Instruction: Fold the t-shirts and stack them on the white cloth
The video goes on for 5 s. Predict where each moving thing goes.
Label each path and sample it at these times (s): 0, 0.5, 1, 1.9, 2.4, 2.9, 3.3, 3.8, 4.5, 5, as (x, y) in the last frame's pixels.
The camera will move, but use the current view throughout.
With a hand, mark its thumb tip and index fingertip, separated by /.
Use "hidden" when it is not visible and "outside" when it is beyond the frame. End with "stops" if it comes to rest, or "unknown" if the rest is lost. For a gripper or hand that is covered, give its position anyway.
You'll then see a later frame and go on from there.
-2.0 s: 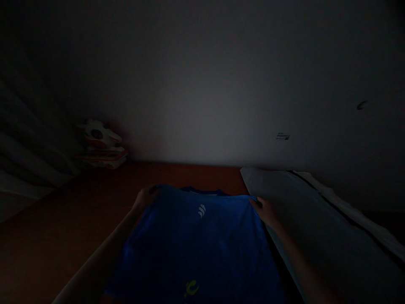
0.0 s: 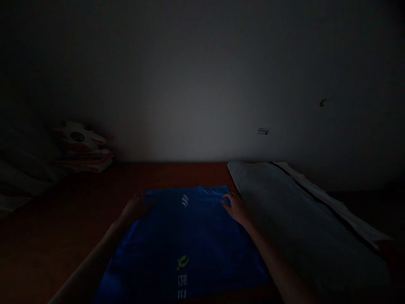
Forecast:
blue t-shirt with logo: (185, 238) (187, 237) (202, 227) (279, 205) (277, 208) (274, 212) (283, 210) stops
left hand: (153, 200)/(150, 198) (162, 201)/(161, 204) (176, 184)/(176, 184) (254, 213)/(258, 206) (269, 244)/(271, 244) (211, 222)/(219, 219) (180, 211)/(181, 206) (169, 210)/(172, 202) (169, 212)/(171, 204) (167, 211)/(173, 207)
right hand: (223, 201)/(222, 198) (215, 201)/(215, 199) (241, 209)/(236, 204) (297, 218)/(301, 212) (277, 197)/(276, 194) (266, 171)/(265, 171) (256, 181)/(252, 179) (209, 208)/(210, 198) (211, 210)/(210, 203) (212, 209)/(211, 203)

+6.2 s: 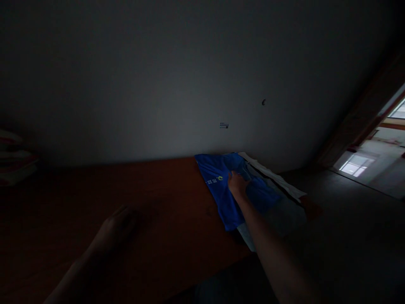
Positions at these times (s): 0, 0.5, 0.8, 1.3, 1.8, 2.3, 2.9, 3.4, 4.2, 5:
blue t-shirt with logo: (231, 187) (130, 193) (131, 207) (59, 205) outside stops
grey garment: (282, 218) (282, 218) (282, 218) (282, 218) (282, 218) (282, 218) (249, 196) (234, 185) (159, 213) (122, 213)
left hand: (137, 216)/(138, 214) (139, 218)/(106, 192) (139, 224)/(139, 204) (26, 218)/(24, 194) (89, 213)/(94, 203) (124, 210)/(125, 207) (129, 213)/(130, 214) (131, 214)/(131, 208) (140, 234)/(128, 194) (108, 211)/(95, 200)
right hand: (228, 174)/(227, 175) (160, 165)/(157, 171) (162, 211)/(162, 203) (172, 202)/(175, 195) (176, 200)/(177, 195) (171, 202)/(169, 198) (233, 177)/(235, 184) (212, 154)/(213, 161) (171, 208)/(175, 195) (191, 186)/(195, 185)

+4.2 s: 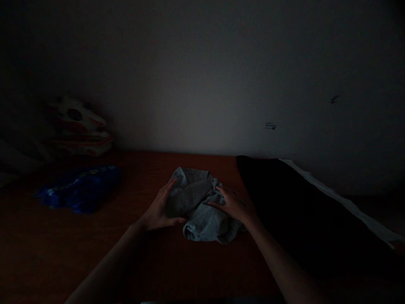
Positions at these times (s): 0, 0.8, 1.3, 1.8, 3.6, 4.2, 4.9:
grey garment: (202, 205) (172, 199) (73, 181) (76, 197) stops
black garment: (304, 215) (304, 215) (304, 215) (304, 215) (191, 212) (182, 197) (107, 184)
left hand: (183, 220)/(176, 180) (163, 191)/(154, 179) (83, 148)/(49, 124) (177, 195)/(177, 193) (186, 215)/(175, 177) (164, 186)/(169, 178) (109, 195)/(90, 183)
right hand: (210, 203)/(213, 190) (230, 185)/(232, 185) (226, 188)/(227, 187) (225, 188)/(225, 187) (226, 173)/(223, 174) (224, 187)/(226, 186) (218, 192)/(219, 192)

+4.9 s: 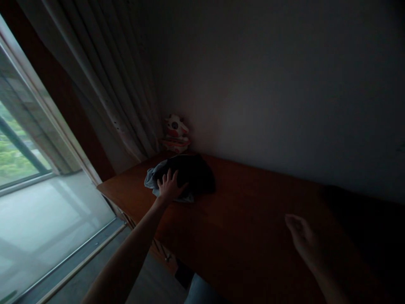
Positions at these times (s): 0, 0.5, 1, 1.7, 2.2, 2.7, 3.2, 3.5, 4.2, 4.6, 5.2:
black garment: (370, 232) (370, 232) (370, 232) outside outside (277, 231) (259, 215) (214, 165) (178, 174) (204, 177) (204, 177)
left hand: (186, 182)/(177, 170) (219, 193)/(222, 187) (235, 198)/(238, 196) (243, 203)/(239, 201) (248, 211)/(247, 197) (254, 231)/(251, 192) (237, 191)/(241, 192) (193, 136)/(197, 134) (193, 175)/(191, 166) (242, 202)/(245, 197) (249, 208)/(248, 207)
right hand: (286, 216)/(287, 217) (286, 216)/(285, 219) (291, 216)/(288, 217) outside (355, 196)/(346, 202) (316, 198)/(312, 201) (315, 218)/(314, 221) (311, 219)/(312, 222) (304, 220)/(304, 222) (308, 218)/(305, 219) outside

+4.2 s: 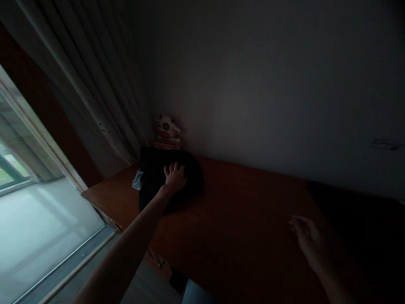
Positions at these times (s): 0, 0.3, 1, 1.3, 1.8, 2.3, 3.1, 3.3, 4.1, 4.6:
black garment: (170, 177) (196, 180) (196, 180) (196, 180) (196, 180) (196, 180) (196, 180) (196, 180) (196, 180) hidden
black garment: (364, 236) (364, 236) (364, 236) outside outside (307, 240) (246, 204) (218, 165) (183, 172) (236, 179)
left hand: (185, 178)/(184, 168) (234, 203)/(237, 198) (241, 208)/(240, 207) (241, 209)/(241, 209) (244, 211)/(241, 195) (250, 237)/(247, 194) (227, 201)/(225, 181) (202, 167)/(192, 151) (200, 178)/(197, 168) (243, 204)/(242, 199)
right hand: (292, 217)/(292, 219) (295, 215)/(293, 216) outside outside (359, 176)/(345, 179) (295, 202)/(297, 206) (309, 222)/(311, 222) unknown

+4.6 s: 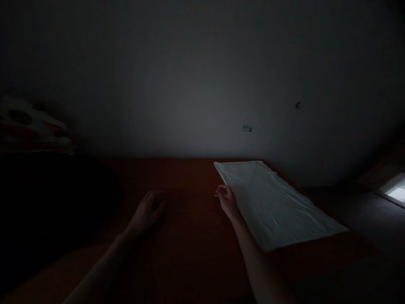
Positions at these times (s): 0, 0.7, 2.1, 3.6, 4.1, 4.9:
white cloth: (275, 203) (268, 202) (192, 220) (148, 227) (169, 218) (7, 190)
left hand: (166, 201)/(165, 195) (169, 203)/(168, 200) (189, 241)/(192, 229) (170, 205)/(168, 197) (171, 216)/(171, 201) (66, 193)/(29, 172)
right hand: (218, 188)/(217, 188) (265, 192)/(264, 194) (224, 199)/(227, 198) unknown

